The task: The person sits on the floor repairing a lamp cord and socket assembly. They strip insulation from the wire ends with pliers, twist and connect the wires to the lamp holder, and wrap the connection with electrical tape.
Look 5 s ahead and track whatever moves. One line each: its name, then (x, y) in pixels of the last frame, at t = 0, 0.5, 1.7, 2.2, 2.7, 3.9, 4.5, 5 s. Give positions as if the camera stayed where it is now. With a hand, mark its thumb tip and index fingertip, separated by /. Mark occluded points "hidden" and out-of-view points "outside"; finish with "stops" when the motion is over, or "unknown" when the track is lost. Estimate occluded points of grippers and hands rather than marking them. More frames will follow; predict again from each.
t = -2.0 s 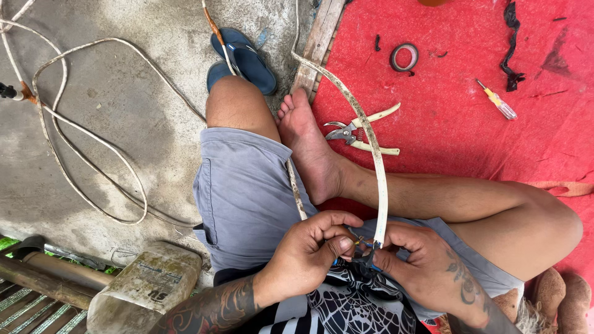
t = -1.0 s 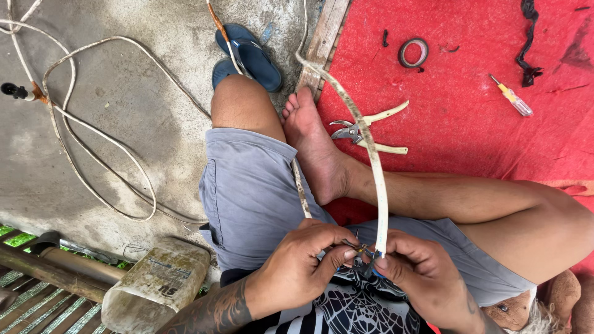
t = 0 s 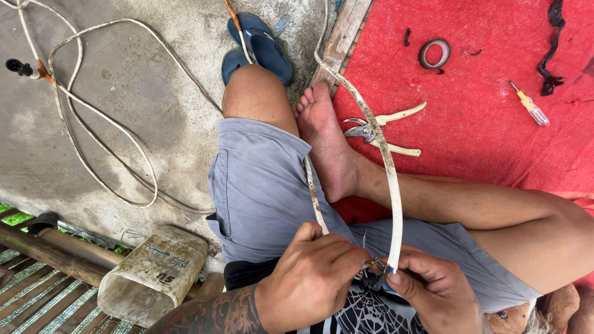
white cord with black lamp socket: (397, 227) (405, 223) (399, 212) (403, 213) (400, 218) (387, 212) (388, 215) (393, 214)
left hand: (348, 270)/(363, 259) (356, 262)/(363, 267) (367, 243)/(381, 227) (354, 254)/(362, 241) (365, 260)/(358, 243) (362, 258)/(355, 240) (369, 270)/(361, 232) (356, 261)/(365, 237)
right hand: (390, 278)/(379, 268) (391, 265)/(384, 260) (394, 249)/(385, 240) (392, 256)/(380, 247) (395, 263)/(389, 257) (383, 242)/(379, 243) (382, 253)/(382, 248) (389, 246)/(381, 245)

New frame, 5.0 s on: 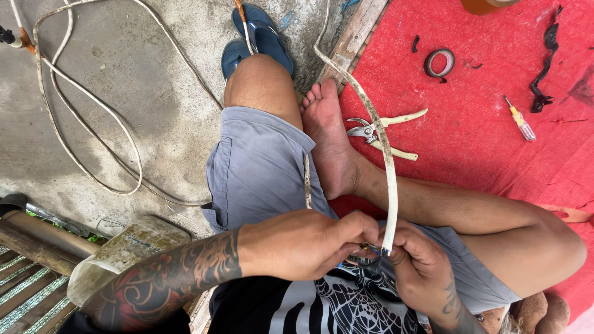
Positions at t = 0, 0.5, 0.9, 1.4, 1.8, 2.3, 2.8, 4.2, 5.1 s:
white cord with black lamp socket: (392, 213) (391, 215) (399, 211) (407, 211) (402, 214) (392, 208) (391, 208) (386, 218) (380, 215)
left hand: (355, 257)/(365, 233) (353, 264)/(355, 255) (335, 247)/(355, 246) (369, 244)/(371, 242) (361, 247)/(366, 246) (368, 238)/(382, 234) (368, 230)/(361, 229) (353, 269)/(357, 258) (338, 255)/(349, 253)
right hand: (384, 245)/(377, 243) (395, 241)/(382, 242) (390, 231)/(385, 237) (396, 237)/(391, 240) (395, 235)/(383, 235) (396, 234)/(387, 223) (385, 242)/(382, 229) (384, 250)/(377, 240) (376, 248)/(371, 244)

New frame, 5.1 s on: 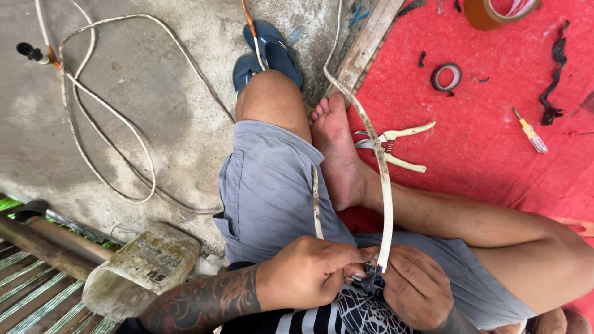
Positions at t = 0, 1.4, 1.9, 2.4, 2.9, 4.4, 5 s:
white cord with black lamp socket: (388, 228) (385, 229) (387, 224) (384, 230) (383, 228) (378, 240) (383, 240)
left hand: (346, 268)/(357, 266) (370, 260)/(364, 262) (371, 254)/(370, 259) (363, 268)/(367, 254) (361, 259)/(358, 253) (346, 290)/(353, 274) (341, 296)/(350, 284)
right hand: (384, 260)/(379, 257) (386, 258)/(378, 257) (385, 254)/(380, 259) (388, 260)/(379, 260) (385, 260)/(381, 262) (371, 267)/(377, 275) (382, 270)/(383, 274)

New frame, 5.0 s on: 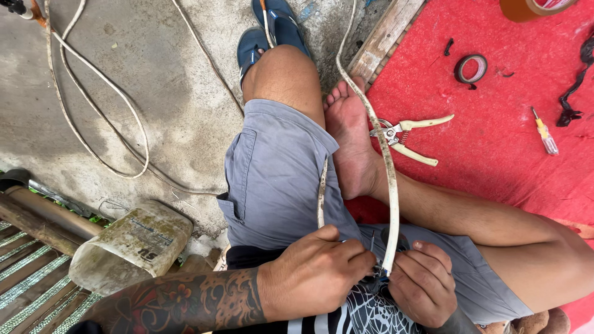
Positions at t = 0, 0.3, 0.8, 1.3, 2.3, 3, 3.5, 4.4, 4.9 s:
white cord with black lamp socket: (394, 232) (385, 235) (400, 240) (409, 243) (434, 209) (399, 108) (468, 124) (544, 69) (518, 118)
cream-handled cutting pliers: (398, 135) (398, 135) (398, 135) (398, 135) (398, 135) (398, 135) (398, 135) (389, 146) (406, 180)
left hand: (349, 286)/(359, 273) (362, 282)/(361, 266) (359, 278)/(349, 265) (367, 293)/(342, 274) (390, 248)/(405, 203) (342, 130)/(351, 118) (413, 132)/(417, 129) (492, 87)/(473, 105) (469, 151)/(456, 147)
right hand: (389, 261)/(391, 265) (387, 268)/(390, 269) (393, 283)/(388, 266) (398, 288)/(397, 273) (441, 241)/(429, 231) (407, 167)/(416, 169) (503, 186)/(531, 160) (393, 162)/(385, 137) (431, 206)/(405, 196)

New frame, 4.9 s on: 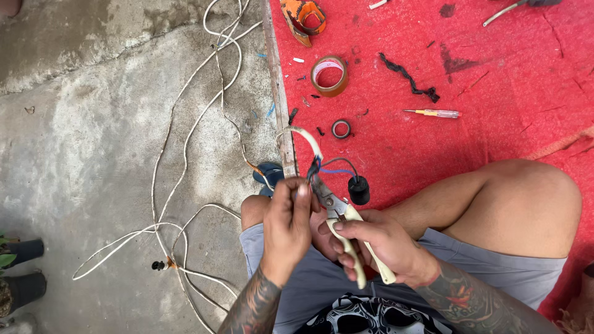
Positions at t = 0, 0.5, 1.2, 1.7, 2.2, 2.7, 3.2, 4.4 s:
white cord with black lamp socket: (317, 156) (310, 183) (314, 190) (314, 192) (324, 203) (306, 202) (299, 199) (345, 218)
cream-handled cutting pliers: (343, 219) (328, 235) (328, 235) (327, 241) (337, 242) (310, 244) (306, 242) (359, 249)
left hand: (306, 190)/(308, 190) (298, 219)/(299, 214) (299, 226)/(302, 216) (302, 224)/(305, 216) (307, 233)/(312, 225) (288, 236)/(291, 228) (284, 235)/(287, 223) (329, 249)/(334, 235)
right hand: (343, 227)/(329, 232) (319, 248)/(328, 256) (322, 252)/(336, 263) (321, 262)/(332, 269) (335, 252)/(333, 227) (316, 260)/(321, 239) (300, 260)/(314, 233) (361, 279)/(372, 245)

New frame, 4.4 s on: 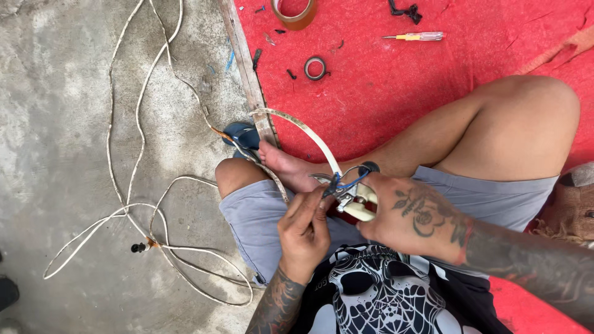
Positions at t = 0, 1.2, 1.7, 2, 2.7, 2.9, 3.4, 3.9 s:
white cord with black lamp socket: (334, 167) (308, 142) (383, 153) (406, 145) (361, 136) (308, 128) (270, 141) (266, 145)
cream-handled cutting pliers: (353, 197) (338, 139) (345, 135) stops
left hand: (321, 201)/(324, 186) (297, 181)/(295, 166) (354, 200)/(360, 183) (378, 228)/(360, 187) (318, 194)/(303, 187) (280, 166)/(272, 163) (261, 171)/(267, 166) (274, 161)/(265, 163)
right hand: (358, 226)/(364, 191) (348, 158)/(333, 117) (333, 63)/(321, 59) (309, 96)/(305, 77) (404, 139)/(399, 139) (343, 198)/(336, 182) (274, 167)/(273, 158) (276, 172)/(266, 159)

